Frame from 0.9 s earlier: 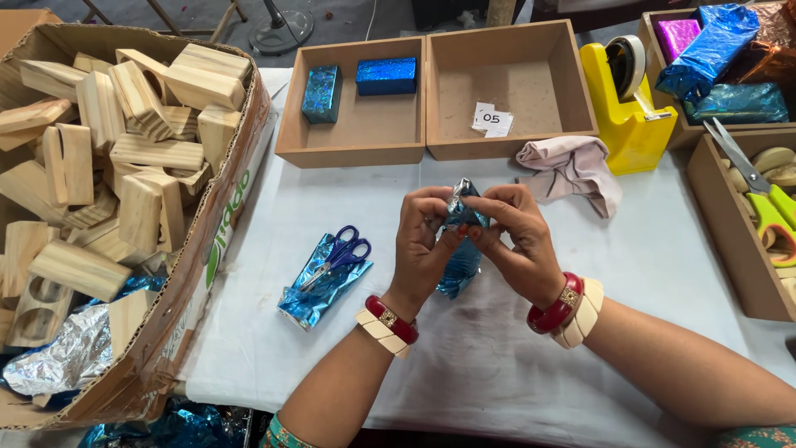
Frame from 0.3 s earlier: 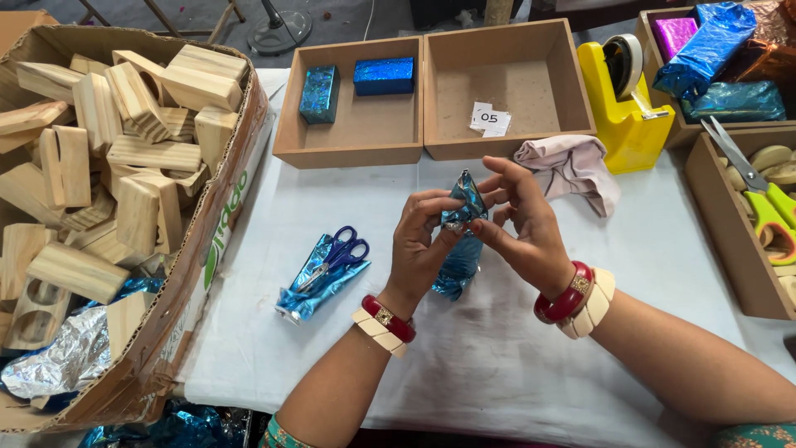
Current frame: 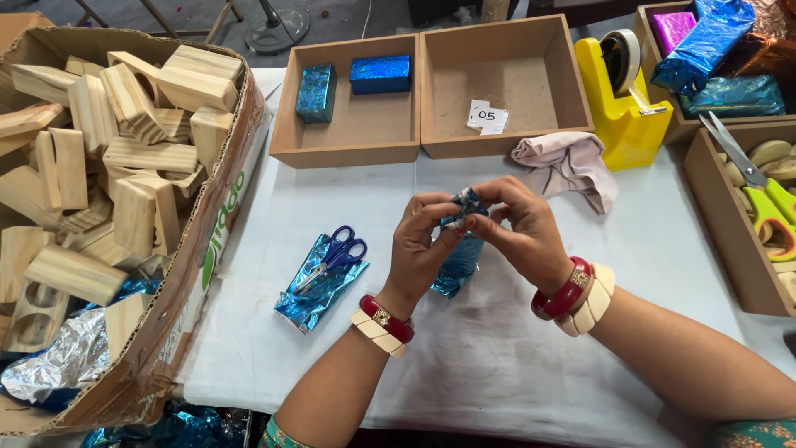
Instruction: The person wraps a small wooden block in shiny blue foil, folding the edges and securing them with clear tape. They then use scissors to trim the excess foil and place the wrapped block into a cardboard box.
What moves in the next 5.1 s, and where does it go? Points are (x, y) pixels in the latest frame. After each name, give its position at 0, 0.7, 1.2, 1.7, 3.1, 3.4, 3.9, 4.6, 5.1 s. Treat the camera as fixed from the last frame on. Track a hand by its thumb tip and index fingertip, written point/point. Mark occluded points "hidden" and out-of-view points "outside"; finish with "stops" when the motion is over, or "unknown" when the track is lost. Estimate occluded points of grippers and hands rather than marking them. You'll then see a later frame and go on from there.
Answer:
small block wrapped in shiny blue foil: (464, 209) (457, 207) (457, 221) (458, 226) (456, 216) (455, 214) (458, 207) (463, 215) (460, 216)
left hand: (462, 230)/(461, 211) (445, 218)/(446, 202) (441, 222)/(447, 210) (448, 239)/(451, 225) (454, 234)/(444, 199) (461, 243)/(450, 198) (446, 221)/(445, 187) (479, 240)/(459, 197) (479, 240)/(456, 194)
right hand: (468, 222)/(468, 198) (465, 220)/(464, 190) (469, 229)/(463, 206) (468, 237)/(464, 217) (480, 233)/(480, 212) (470, 234)/(477, 194) (465, 228)/(472, 206) (483, 209)/(491, 206) (475, 237)/(470, 218)

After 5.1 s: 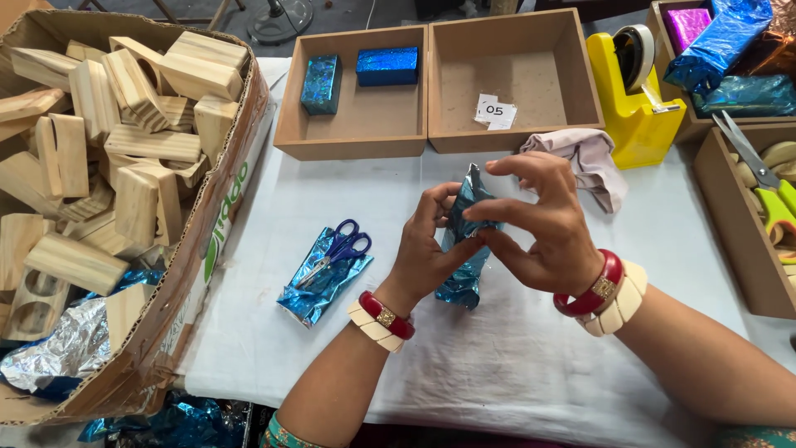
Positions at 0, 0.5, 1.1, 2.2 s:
small block wrapped in shiny blue foil: (469, 212) (474, 211) (490, 222) (464, 204)
left hand: (487, 237)/(465, 190) (493, 238)/(461, 188) (502, 251)/(468, 192) (464, 218)/(447, 197)
right hand: (484, 234)/(480, 214) (500, 217)/(506, 193) (499, 228)/(509, 214) (486, 218)/(489, 190)

